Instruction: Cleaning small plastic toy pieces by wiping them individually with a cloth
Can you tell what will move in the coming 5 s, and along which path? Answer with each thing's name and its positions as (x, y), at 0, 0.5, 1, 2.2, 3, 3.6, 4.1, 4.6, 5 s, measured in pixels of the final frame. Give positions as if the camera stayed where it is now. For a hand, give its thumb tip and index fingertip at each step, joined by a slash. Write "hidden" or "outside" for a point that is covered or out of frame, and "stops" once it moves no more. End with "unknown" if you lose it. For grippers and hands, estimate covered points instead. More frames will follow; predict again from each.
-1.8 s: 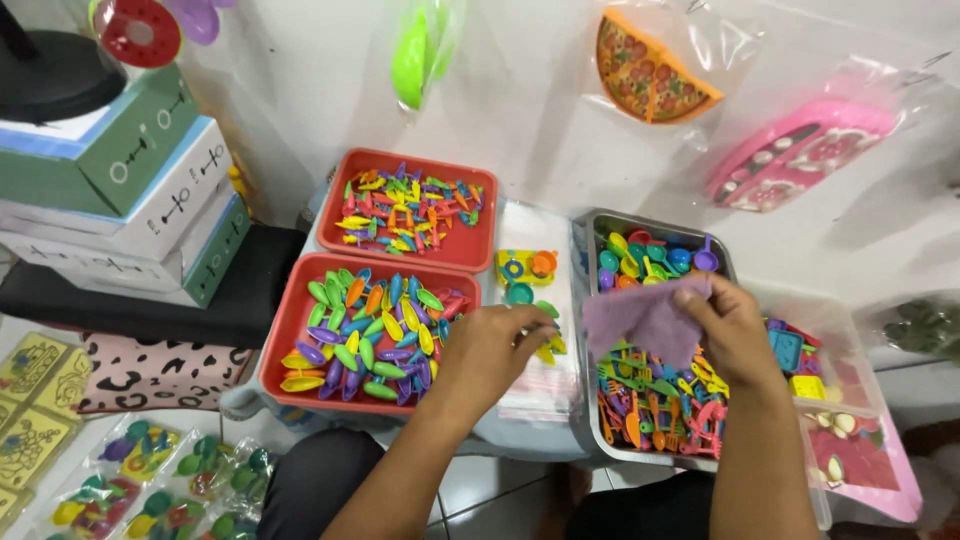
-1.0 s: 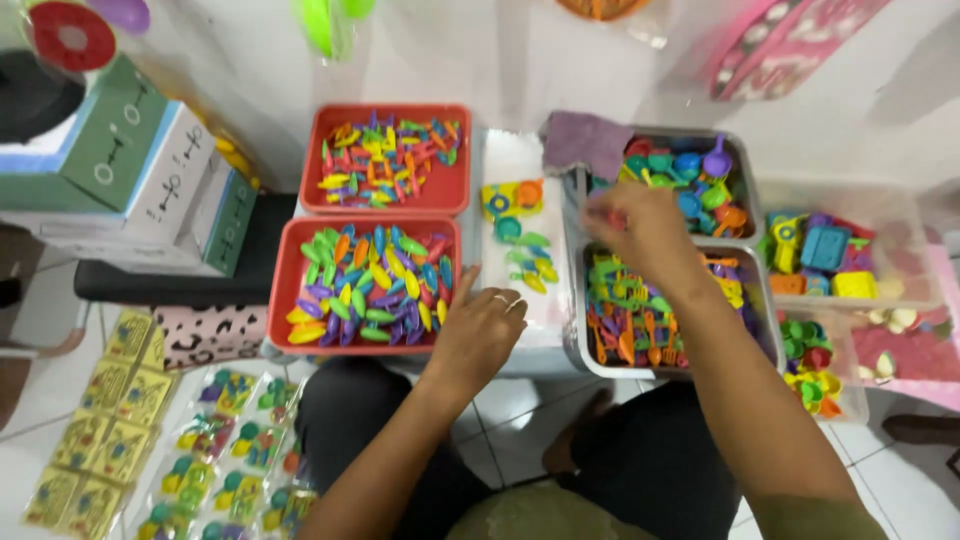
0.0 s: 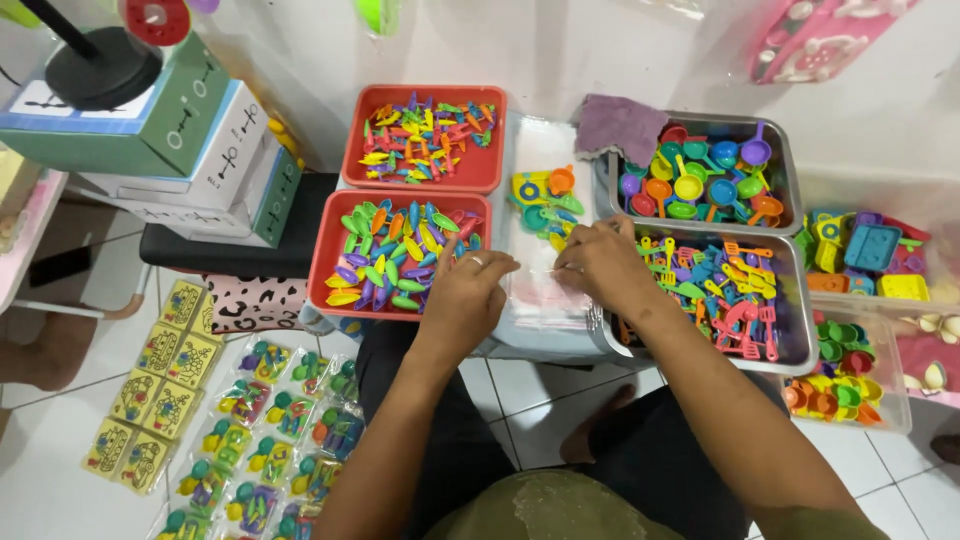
yellow toy stove with blue burners: (542, 185) (542, 185) (542, 185) (542, 185) (542, 185) (518, 182) (582, 158) (609, 192) (592, 187)
small clear plastic bag: (543, 287) (547, 271) (538, 254) (524, 313) (542, 228) (486, 200) (480, 206) (533, 235) (539, 240)
left hand: (495, 281)/(516, 263) (526, 269)/(533, 266) (528, 286)/(553, 286) (521, 292)/(527, 275) (525, 243)/(534, 225) (461, 213)/(476, 204) (474, 224)/(488, 213) (531, 248)/(540, 238) (556, 261)/(560, 248)
right hand: (556, 279)/(562, 269) (555, 251)/(549, 245) (546, 241)/(543, 233) (548, 363)/(551, 336) (572, 226)/(587, 192) (508, 205)/(514, 152) (609, 129)/(601, 135) (647, 214)/(676, 173) (616, 219)/(623, 173)

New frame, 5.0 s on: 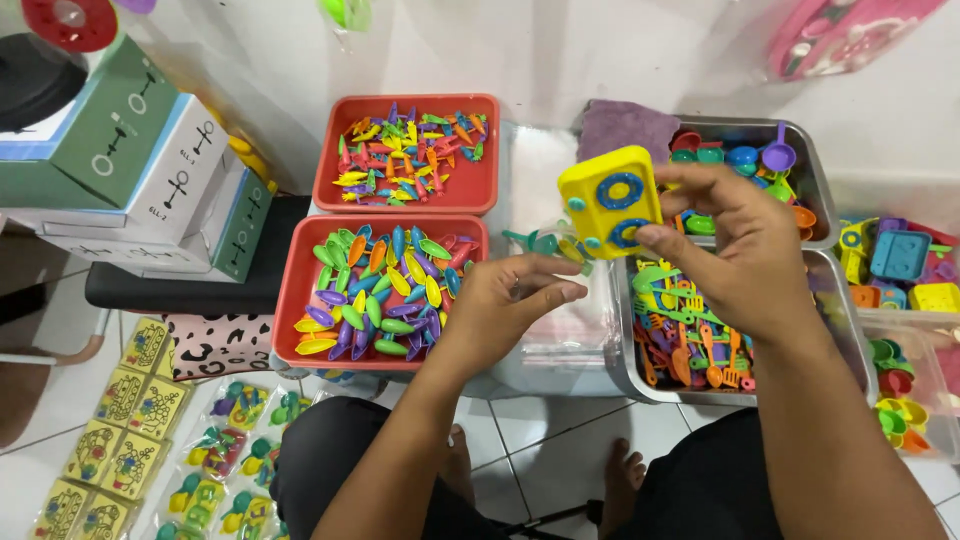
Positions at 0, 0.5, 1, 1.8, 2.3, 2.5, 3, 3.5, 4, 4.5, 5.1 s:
yellow toy stove with blue burners: (612, 202) (595, 217) (617, 231) (616, 231) (597, 243) (611, 232) (603, 240) (586, 265) (583, 269) (585, 283) (572, 280)
small clear plastic bag: (552, 270) (551, 266) (566, 279) (568, 282) (557, 285) (559, 278) (554, 282) (571, 283) (579, 258) (575, 265) (569, 259)
left hand: (573, 294)/(576, 276) (570, 296)/(578, 275) (571, 304)/(580, 279) (579, 306)/(589, 274) (568, 293)/(580, 275) (563, 287)/(577, 272) (557, 280)/(574, 275) (560, 284)/(573, 276) (561, 287)/(577, 277) (562, 287)/(576, 278) (553, 277)/(571, 246)
right hand: (646, 242)/(654, 186) (627, 255)/(631, 187) (655, 252)/(651, 204) (650, 242)/(645, 200) (633, 249)/(623, 208) (647, 240)/(640, 198) (636, 247)/(628, 207) (613, 274)/(601, 236) (582, 300)/(598, 207) (565, 317)/(562, 258) (588, 291)/(615, 192)

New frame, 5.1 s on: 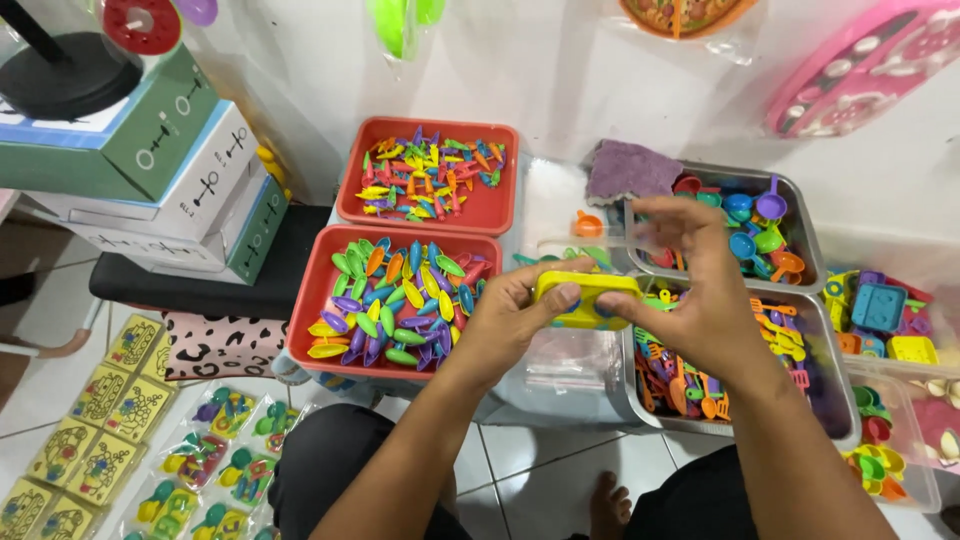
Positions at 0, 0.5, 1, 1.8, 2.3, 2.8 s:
small clear plastic bag: (588, 278) (579, 291) (584, 290) (584, 274) (602, 263) (605, 249)
left hand: (574, 292)/(589, 267) (569, 283)/(581, 275) (575, 279)/(595, 273) (579, 277)/(586, 236) (587, 313)/(594, 297) (588, 289)/(600, 269)
right hand: (604, 308)/(635, 220) (610, 302)/(600, 280) (616, 295)/(613, 280) (621, 292)/(620, 281) (638, 292)/(647, 283) (638, 288)/(639, 269)

